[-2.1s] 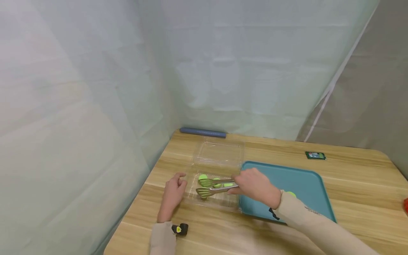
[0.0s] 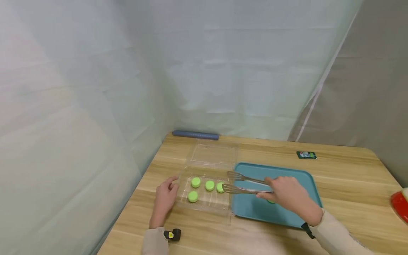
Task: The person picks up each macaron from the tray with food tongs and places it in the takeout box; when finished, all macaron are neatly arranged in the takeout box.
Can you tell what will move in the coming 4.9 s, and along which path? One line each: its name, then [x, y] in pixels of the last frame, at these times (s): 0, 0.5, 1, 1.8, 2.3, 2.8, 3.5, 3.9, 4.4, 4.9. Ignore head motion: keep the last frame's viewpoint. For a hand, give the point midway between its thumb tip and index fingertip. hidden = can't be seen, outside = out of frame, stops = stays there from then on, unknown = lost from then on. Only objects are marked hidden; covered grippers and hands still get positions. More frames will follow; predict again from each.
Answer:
metal food tongs: [260, 187] [275, 191] [293, 199] [303, 202] [301, 201] [297, 198] [284, 189] [273, 186] [258, 187] [243, 190]
green macaron: [272, 201] [272, 201] [272, 201] [272, 201] [271, 195] [264, 191] [253, 183] [241, 181] [226, 185] [213, 190]
right hand: [256, 194] [272, 198] [289, 207] [301, 211] [298, 210] [294, 206] [284, 200] [273, 198] [257, 197] [241, 197]

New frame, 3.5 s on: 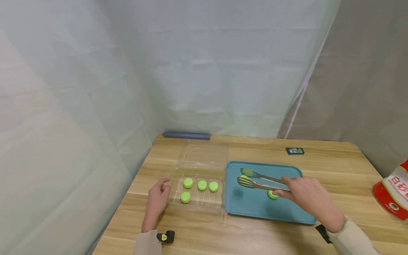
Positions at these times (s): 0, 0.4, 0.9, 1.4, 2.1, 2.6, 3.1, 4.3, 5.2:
metal food tongs: [275, 185] [265, 182] [250, 184] [236, 188] [226, 191] [226, 191] [231, 190] [265, 191] [292, 202]
green macaron: [245, 180] [233, 179] [218, 183] [206, 189] [200, 198] stops
right hand: [276, 195] [264, 194] [249, 194] [234, 195] [225, 199] [225, 200] [229, 198] [264, 200] [289, 210]

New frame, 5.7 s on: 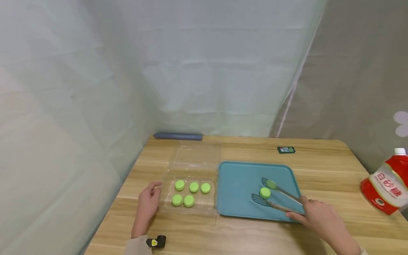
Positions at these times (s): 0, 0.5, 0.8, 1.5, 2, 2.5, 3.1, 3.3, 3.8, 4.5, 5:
metal food tongs: [293, 203] [295, 203] [294, 203] [282, 198] [273, 195] [258, 192] [238, 191] [235, 190] [230, 191] [227, 191] [227, 191]
green macaron: [265, 193] [265, 192] [263, 192] [250, 188] [242, 186] [226, 185] [207, 190] [204, 192] [203, 196] [204, 200] [204, 201]
right hand: [289, 213] [293, 215] [292, 215] [281, 209] [273, 205] [258, 203] [238, 201] [233, 200] [228, 199] stops

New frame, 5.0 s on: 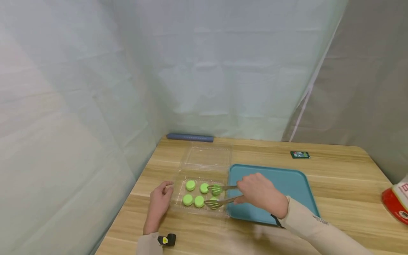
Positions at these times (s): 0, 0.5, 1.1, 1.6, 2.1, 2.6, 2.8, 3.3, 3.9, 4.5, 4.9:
metal food tongs: [237, 193] [240, 187] [250, 183] [265, 180] [279, 177] [301, 176] [311, 180] [338, 192] [349, 204] [346, 207] [344, 208]
right hand: [235, 201] [235, 197] [244, 189] [259, 186] [275, 184] [296, 184] [304, 187] [328, 196] [340, 205] [336, 209] [336, 207]

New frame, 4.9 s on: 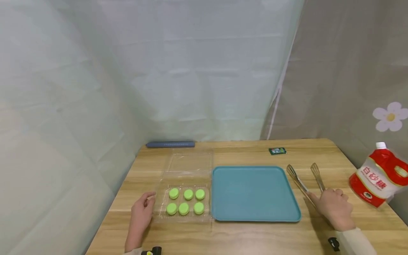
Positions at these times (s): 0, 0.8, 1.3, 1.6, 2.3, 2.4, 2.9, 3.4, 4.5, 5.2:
right hand: [312, 196] [277, 169] [257, 160] [246, 152] [219, 153] [216, 155] [208, 163] [208, 158] [206, 158] [206, 166]

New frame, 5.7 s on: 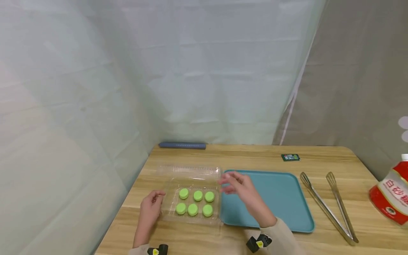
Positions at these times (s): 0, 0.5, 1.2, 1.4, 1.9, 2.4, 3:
left hand: [155, 196] [147, 199] [149, 206] [151, 207] stops
right hand: [216, 176] [214, 197] [215, 216] [216, 217] [213, 224] [213, 224] unknown

